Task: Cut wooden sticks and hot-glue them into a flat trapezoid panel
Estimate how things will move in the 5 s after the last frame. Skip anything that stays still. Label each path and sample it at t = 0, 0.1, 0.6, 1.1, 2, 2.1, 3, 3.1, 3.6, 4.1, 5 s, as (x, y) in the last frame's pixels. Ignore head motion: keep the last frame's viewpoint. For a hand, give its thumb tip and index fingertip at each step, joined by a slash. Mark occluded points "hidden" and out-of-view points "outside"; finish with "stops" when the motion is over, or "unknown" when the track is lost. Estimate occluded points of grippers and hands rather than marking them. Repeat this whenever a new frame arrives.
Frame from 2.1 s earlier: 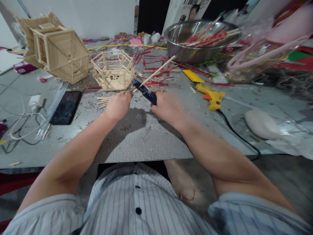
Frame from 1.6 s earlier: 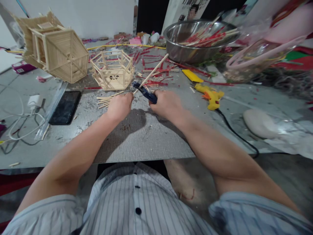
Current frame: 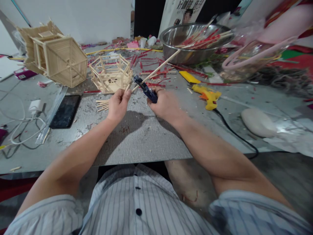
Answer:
long wooden stick: (156, 70) (156, 70) (160, 68) (160, 69) (157, 70) (156, 70) (149, 64) (151, 66) (159, 75) stops
short wooden stick: (128, 87) (128, 87) (127, 84) (127, 84) (127, 85) (126, 86) (119, 85) (121, 85) (126, 87) stops
right hand: (149, 100)/(148, 94) (150, 99)/(149, 94) (151, 98)/(150, 94) (150, 99)/(148, 92) (150, 100)/(150, 97) (150, 100)/(149, 97) (151, 102)/(146, 87) (151, 102)/(146, 88) (149, 102)/(143, 87) (149, 102)/(144, 89) (150, 102)/(147, 95)

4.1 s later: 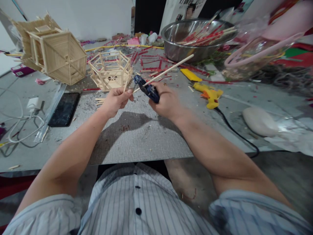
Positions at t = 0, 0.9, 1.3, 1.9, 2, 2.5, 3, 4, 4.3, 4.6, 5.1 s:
blue cutting pliers: (148, 90) (148, 90) (147, 89) (147, 92) (147, 95) (168, 90) stops
long wooden stick: (163, 73) (161, 72) (158, 75) (142, 50) (146, 64) (147, 84) (145, 93) (141, 94) (138, 95) (142, 101) (141, 105)
short wooden stick: (126, 85) (126, 86) (126, 87) (126, 88) (126, 88) (126, 89) (131, 93) (133, 96) (131, 95) (132, 97) (134, 99)
left hand: (135, 89)/(129, 101) (135, 90)/(130, 101) (131, 91)/(130, 100) (122, 81)/(119, 93) (122, 83)/(121, 93) (128, 93)/(127, 102) (135, 95)/(131, 105) (141, 101)/(138, 105) (143, 99)/(139, 102) (142, 102)/(142, 106) (143, 105)/(142, 109)
right hand: (149, 101)/(145, 86) (150, 100)/(147, 93) (149, 101)/(144, 88) (149, 103)/(143, 86) (148, 103)/(147, 88) (147, 92)/(149, 94) (144, 93)/(145, 93) (141, 92)/(145, 98) (138, 96)/(140, 97) (137, 97)/(142, 97) (134, 99)/(140, 101)

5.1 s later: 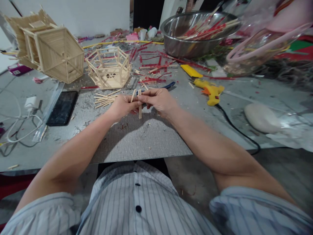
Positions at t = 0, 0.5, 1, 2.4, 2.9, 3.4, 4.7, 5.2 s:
long wooden stick: (140, 103) (134, 96) (131, 93) (130, 95) hidden hidden hidden hidden
short wooden stick: (133, 97) (124, 91) (121, 89) (125, 98) (134, 90) (136, 102) hidden hidden
left hand: (141, 103)/(141, 107) (136, 92)/(134, 96) (132, 89)/(131, 93) (132, 88)/(135, 92) (117, 98)/(118, 100) (127, 99)/(134, 94) (120, 112)/(122, 113) unknown
right hand: (132, 97)/(138, 98) (137, 93)/(140, 100) (134, 105)/(138, 107) (130, 111)/(137, 113) (135, 104)/(139, 106) (138, 108)/(140, 110) (138, 67)/(144, 68) (139, 69)/(145, 69)

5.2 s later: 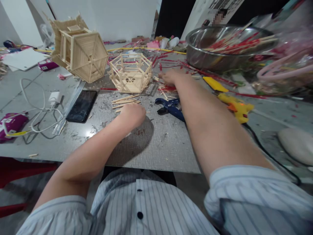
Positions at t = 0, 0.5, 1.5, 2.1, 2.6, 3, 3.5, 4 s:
short wooden stick: hidden hidden hidden hidden hidden hidden (152, 105) (149, 93)
long wooden stick: hidden hidden (183, 89) (181, 86) (216, 77) (235, 68) (177, 106) (185, 99)
long wooden stick: hidden hidden (185, 90) (182, 87) (217, 79) (238, 71) (174, 106) (182, 100)
red plastic chopstick wrapper: hidden hidden (176, 94) (167, 95) (168, 95) (149, 86) hidden hidden
right hand: (160, 75)/(166, 75) (168, 77)/(167, 77) (207, 64)/(193, 80) (168, 83)/(163, 96) (251, 59)/(224, 69) (302, 41)/(249, 64) (157, 103)/(159, 106) (173, 85)/(167, 91)

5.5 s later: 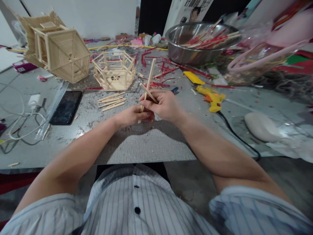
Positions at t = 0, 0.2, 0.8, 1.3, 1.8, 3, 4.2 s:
short wooden stick: (141, 112) (141, 114) (141, 115) (138, 107) (137, 109) (137, 111) (129, 94)
long wooden stick: (148, 86) (147, 86) (149, 86) (142, 80) (138, 87) (153, 83) (138, 67)
long wooden stick: (149, 93) (147, 96) (147, 97) (162, 75) (152, 90) (143, 94) (143, 94)
left hand: (152, 114)/(152, 118) (153, 115)/(152, 120) (144, 116)/(141, 119) (140, 109)/(140, 112) (141, 110)/(141, 112) (142, 105)/(142, 109) (131, 92)/(132, 96)
right hand: (138, 102)/(141, 105) (137, 104)/(140, 107) (137, 106)/(142, 110) (161, 78)/(158, 81) (154, 93)/(149, 90) (138, 93)/(143, 97) (163, 85)/(167, 82)

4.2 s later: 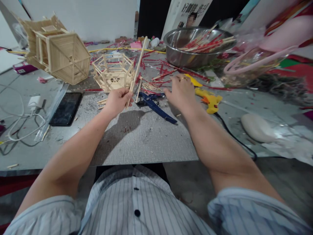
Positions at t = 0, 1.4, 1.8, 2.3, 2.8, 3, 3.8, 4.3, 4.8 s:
blue cutting pliers: (154, 104) (183, 55) (177, 58) (175, 61) (168, 69) (154, 77) (144, 88) (146, 94) (149, 101)
short wooden stick: (129, 95) (125, 91) (127, 92) (136, 99) (130, 88) (128, 84) (129, 88) (131, 92) (129, 102)
long wooden stick: (137, 70) (128, 65) (125, 63) (146, 70) (141, 64) (139, 59) (148, 66) (143, 76) (140, 86)
left hand: (131, 94)/(132, 98) (127, 89)/(129, 92) (129, 85)/(130, 90) (138, 96)/(139, 100) (128, 94)/(131, 99) (124, 91)/(127, 97) (127, 92)/(125, 99) (129, 98)/(128, 105) (132, 102)/(128, 108)
right hand: (162, 87)/(166, 84) (181, 64)/(181, 79) (171, 70)/(177, 83) (165, 76)/(157, 78) (155, 92)/(156, 86) (154, 95)/(154, 80) (150, 102)/(147, 86) (150, 108)/(149, 105) (152, 114)/(156, 111)

